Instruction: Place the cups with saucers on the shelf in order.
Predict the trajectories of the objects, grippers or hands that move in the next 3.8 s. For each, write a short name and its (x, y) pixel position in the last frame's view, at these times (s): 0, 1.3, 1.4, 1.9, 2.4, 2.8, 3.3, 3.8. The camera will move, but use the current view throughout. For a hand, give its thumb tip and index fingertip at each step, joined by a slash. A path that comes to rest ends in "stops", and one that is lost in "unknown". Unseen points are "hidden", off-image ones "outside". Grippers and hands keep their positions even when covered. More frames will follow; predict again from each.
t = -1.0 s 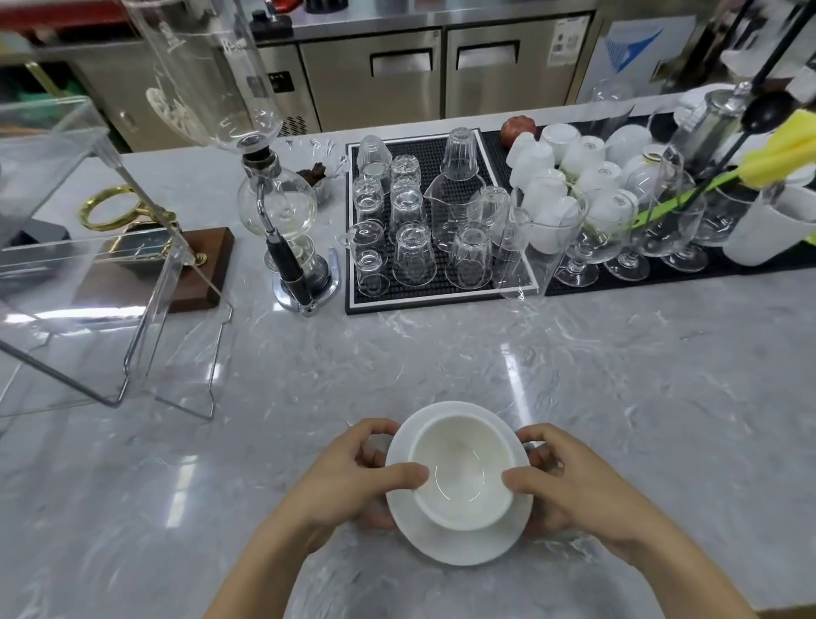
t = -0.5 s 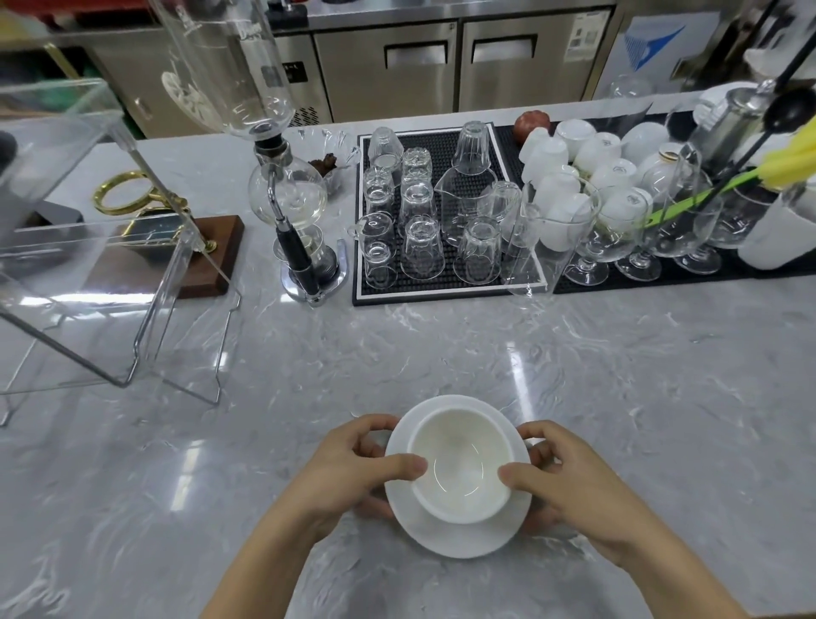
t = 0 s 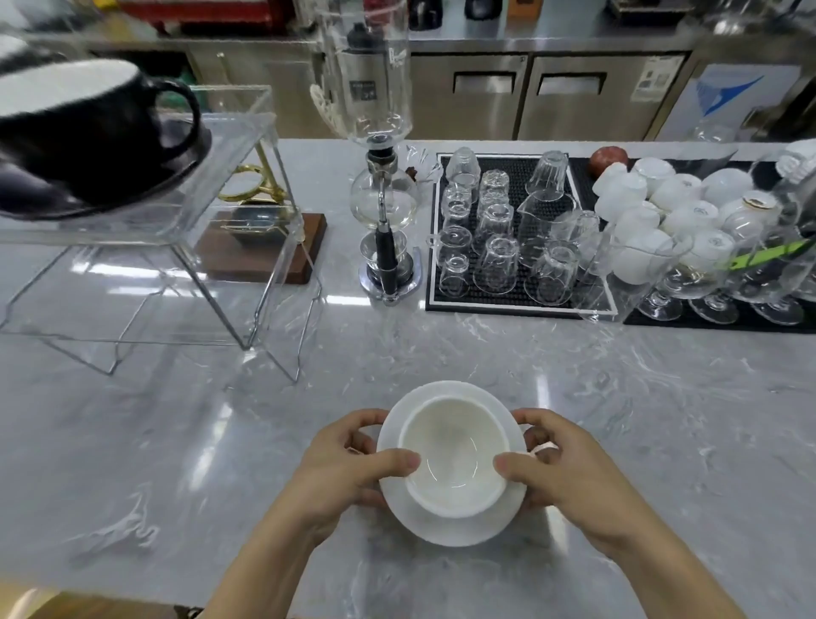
white cup with saucer: (453, 462) (74, 511) (54, 499) (7, 389) (61, 308) (100, 272) (134, 262) (139, 264)
left hand: (414, 473)/(406, 422) (4, 535)/(35, 463) outside/(18, 450) outside outside/(1, 277) (9, 235)/(50, 243) (76, 238)/(82, 245) (81, 227)/(93, 247)
right hand: (495, 465)/(495, 419) (118, 510)/(150, 445) (95, 499)/(131, 434) (73, 370)/(82, 336) (100, 280)/(126, 263) (135, 236)/(163, 237) (169, 230)/(188, 236) (165, 223)/(188, 223)

